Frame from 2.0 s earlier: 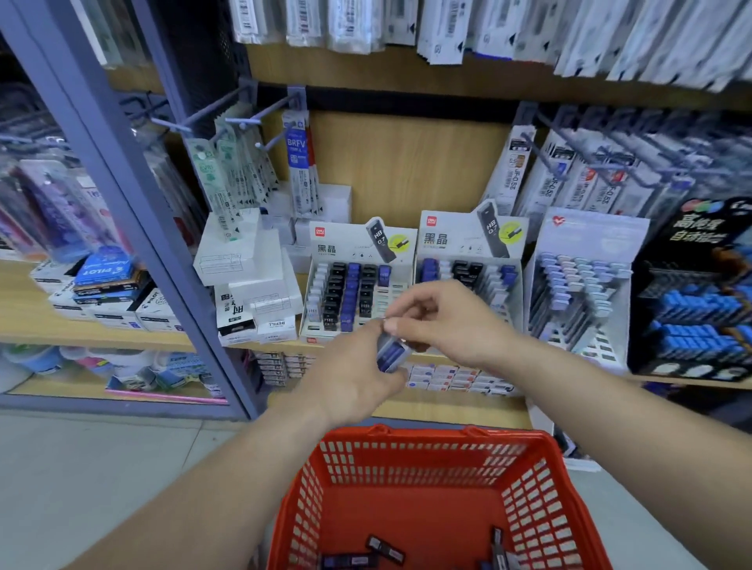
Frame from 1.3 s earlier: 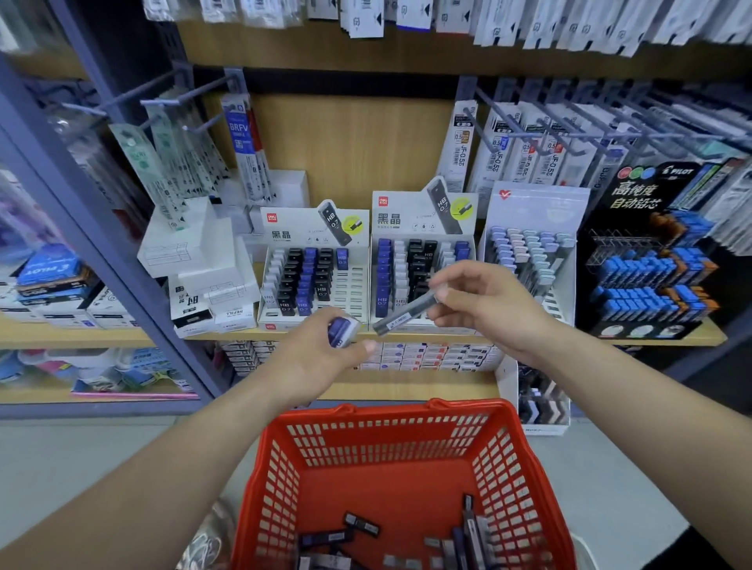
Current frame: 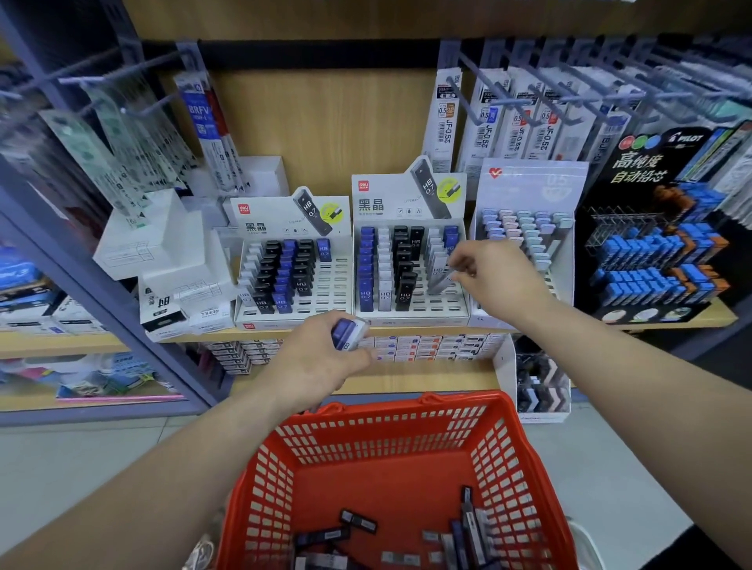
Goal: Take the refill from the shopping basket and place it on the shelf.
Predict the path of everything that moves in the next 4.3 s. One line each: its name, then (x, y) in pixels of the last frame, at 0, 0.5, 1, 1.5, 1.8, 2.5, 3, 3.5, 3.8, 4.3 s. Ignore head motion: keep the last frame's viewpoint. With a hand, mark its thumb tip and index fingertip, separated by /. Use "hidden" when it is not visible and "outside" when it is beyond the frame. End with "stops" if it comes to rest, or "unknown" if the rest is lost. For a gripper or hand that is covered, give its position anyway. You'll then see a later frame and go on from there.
bunch of short lead refill cases: (348, 334) (337, 336) (332, 325) (352, 339) (342, 335) (345, 339) (345, 338) (350, 336) (346, 334) (350, 322)
grey lead refill case: hidden hidden hidden (359, 343) (372, 329) (449, 284) (440, 284) (441, 275) hidden hidden
grey lead refill case: hidden hidden hidden hidden hidden hidden hidden (363, 328) (372, 311) (393, 302)
left hand: (373, 350)/(366, 334) (362, 352)/(353, 337) (366, 339)/(340, 325) (392, 361)/(363, 336) (385, 357)/(353, 340) (362, 342)/(357, 344) (362, 343)/(356, 343) (377, 342)/(363, 338) (375, 342)/(361, 338) (377, 318)/(375, 319)
right hand: (455, 272)/(451, 266) (456, 263)/(450, 258) (395, 278)/(394, 288) (363, 326)/(361, 311) (395, 299)/(386, 299) (464, 276)/(457, 272) (454, 270)/(446, 271) (358, 321)/(356, 317) (387, 303)/(378, 293) (407, 297)/(402, 289)

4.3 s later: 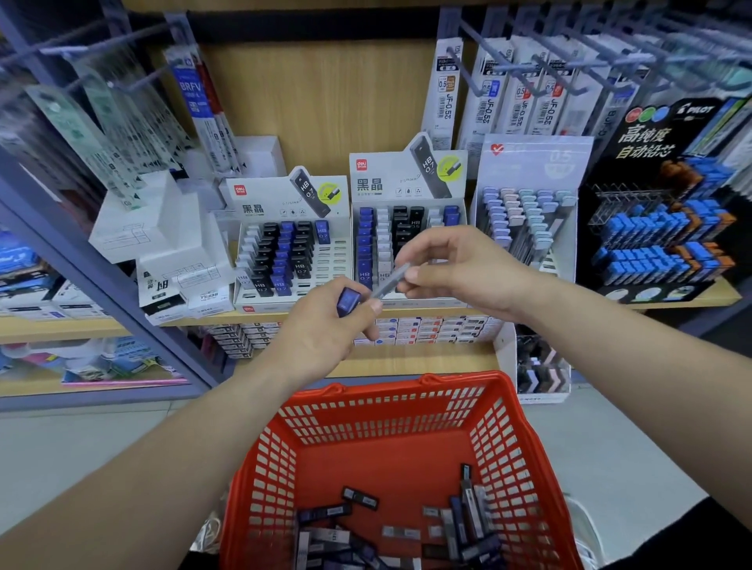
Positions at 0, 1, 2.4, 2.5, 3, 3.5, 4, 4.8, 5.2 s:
bunch of short lead refill cases: (348, 302) (229, 289) (282, 273) (316, 274) (355, 298) hidden hidden hidden hidden
grey lead refill case: (391, 281) (340, 224) (338, 231) stops
black HB lead refill case: hidden hidden (312, 313) (349, 317) (406, 301) (383, 293) (306, 268) (303, 271) (300, 274)
blue lead refill case: hidden hidden hidden hidden hidden (309, 302) (221, 312) (222, 304) (320, 307)
left hand: (375, 298)/(373, 299) (252, 290)/(250, 286) (308, 261)/(307, 269) (345, 264)/(339, 274) (388, 306)/(375, 308) (318, 307)/(332, 302) (225, 323)/(242, 318) (225, 320)/(226, 308) (326, 321)/(326, 309)
right hand: (405, 276)/(400, 268) (347, 214)/(339, 211) (327, 295)/(323, 294) (343, 316)/(349, 304) (421, 292)/(416, 280) (402, 273)/(399, 263) (308, 253)/(305, 249) (294, 259)/(292, 254) (317, 286)/(325, 304)

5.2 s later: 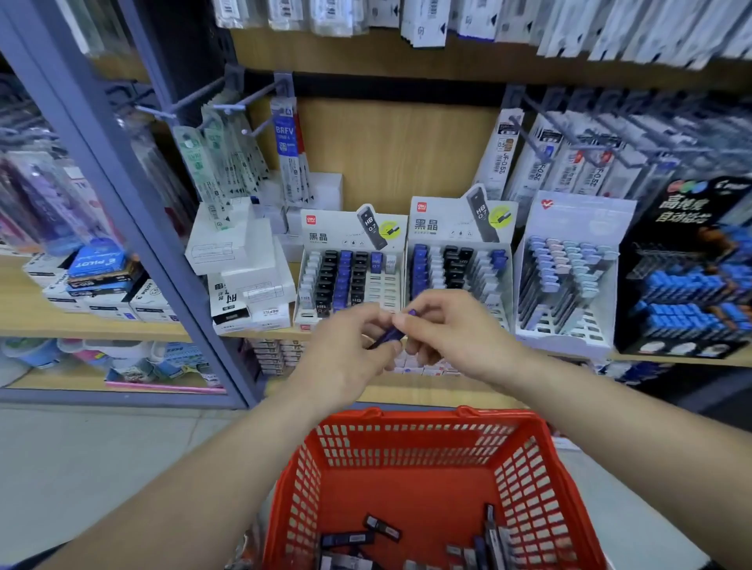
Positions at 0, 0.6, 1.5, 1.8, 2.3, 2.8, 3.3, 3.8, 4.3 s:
blue lead refill case: (394, 331) (513, 302) (503, 268) (500, 269) (500, 276) (500, 276) hidden hidden hidden
black lead refill case with label: (489, 512) (489, 512) (489, 512) (489, 512) (489, 512) (489, 512) (489, 512) (489, 512) (451, 517)
left hand: (397, 345)/(400, 334) (484, 323)/(476, 311) (454, 325)/(447, 279) (452, 327)/(447, 280) (438, 367)/(431, 334) (375, 543)/(362, 507) outside/(357, 518) outside/(371, 538) (382, 562)/(372, 545)
right hand: (396, 313)/(399, 329) (542, 276)/(532, 267) (510, 264)/(503, 259) (505, 256)/(499, 257) (480, 336)/(480, 325) (479, 523)/(483, 491) outside/(471, 517) outside/(475, 526) outside/(451, 556)

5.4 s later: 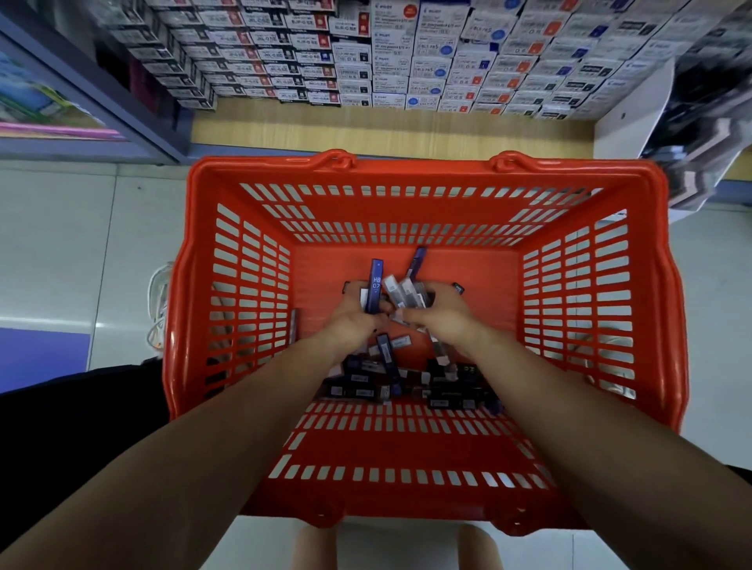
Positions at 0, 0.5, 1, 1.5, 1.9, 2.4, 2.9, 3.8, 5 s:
bunch of mixed lead refill cases: (382, 291) (389, 293) (391, 293) (396, 294) (387, 299) (379, 283) (374, 292) (377, 266) hidden
long refill case with pale blue cap: hidden hidden hidden hidden (410, 334) (410, 334) (410, 334) (429, 281) hidden
long refill case with pink cap: hidden hidden hidden (424, 325) (428, 313) (408, 279) (382, 284) (392, 254) hidden
left hand: (386, 323)/(377, 295) (397, 289)/(385, 282) (402, 303)/(398, 290) (409, 295)/(399, 291) (399, 295)/(394, 289) (393, 279)/(389, 274) (396, 300)/(383, 287) (407, 283)/(383, 263) unknown
right hand: (396, 315)/(402, 299) (404, 311)/(397, 303) (405, 291)/(403, 281) (415, 296)/(409, 282) (427, 293)/(427, 277) (408, 258)/(410, 251) (410, 266)/(409, 275) (446, 298)/(425, 292) unknown

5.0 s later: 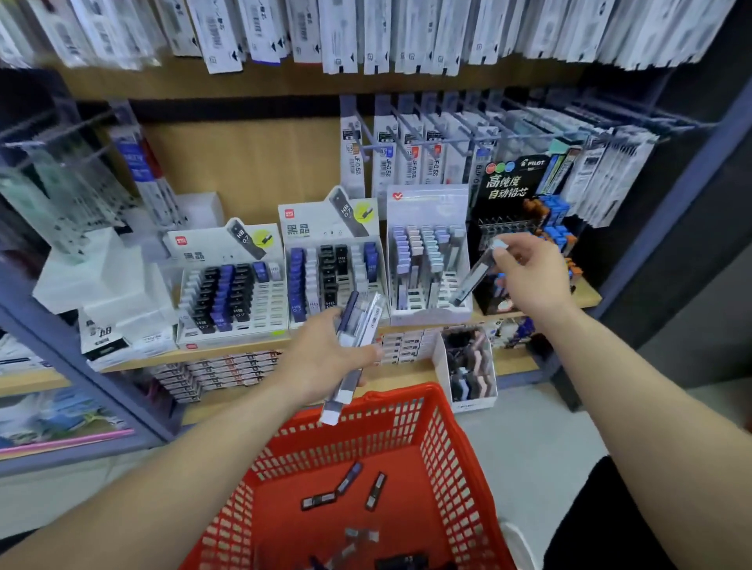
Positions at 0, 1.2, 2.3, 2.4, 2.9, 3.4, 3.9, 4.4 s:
bunch of mixed lead refill cases: (354, 341) (340, 331) (322, 329) (320, 329) (308, 315) (306, 317) (250, 331) (189, 317)
long refill case with pale blue cap: (478, 273) (454, 250) stops
grey lead refill case: hidden hidden (355, 336) (354, 336) (348, 311) (357, 332) (337, 332) (278, 271)
long refill case with pink cap: (365, 335) (350, 322) (329, 331) (327, 329) (314, 316) (313, 319) (257, 327) (195, 317)
left hand: (383, 349)/(364, 333) (368, 335)/(352, 319) (352, 333)/(341, 325) (349, 333)/(338, 324) (336, 304)/(318, 295) (338, 309)/(308, 294) (283, 320)/(258, 304) (214, 298)/(197, 294)
right hand: (498, 246)/(491, 243) (462, 238)/(459, 231) (344, 320)/(341, 308) (347, 320)/(344, 304) (354, 306)/(345, 298) (342, 327)/(342, 309) (331, 313)/(335, 304) (274, 264)/(270, 259)

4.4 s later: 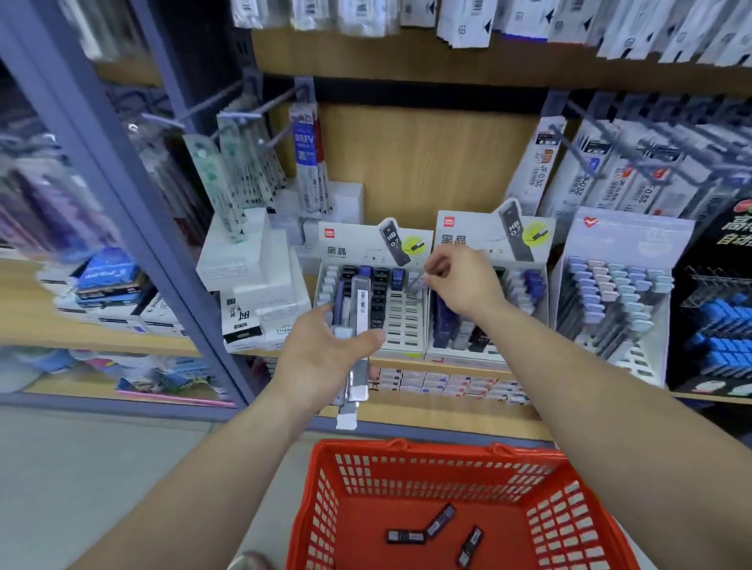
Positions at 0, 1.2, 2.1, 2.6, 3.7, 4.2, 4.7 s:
bunch of mixed lead refill cases: (355, 331) (365, 330) (427, 364) (472, 364) (487, 375) stops
long refill case with pink cap: (361, 333) (371, 332) (515, 374) (574, 418) (633, 320) (617, 323) (646, 310)
left hand: (397, 320)/(356, 301) (402, 326)/(351, 288) (464, 353)/(445, 343) (512, 347)/(488, 339) (526, 366)/(499, 352) (528, 372)/(502, 361) (532, 372)/(511, 355)
right hand: (425, 276)/(427, 272) (414, 266)/(404, 270) (542, 369)/(551, 364) (538, 399)/(523, 351) (634, 300)/(643, 297) (621, 302)/(617, 297) (559, 327)/(548, 324)

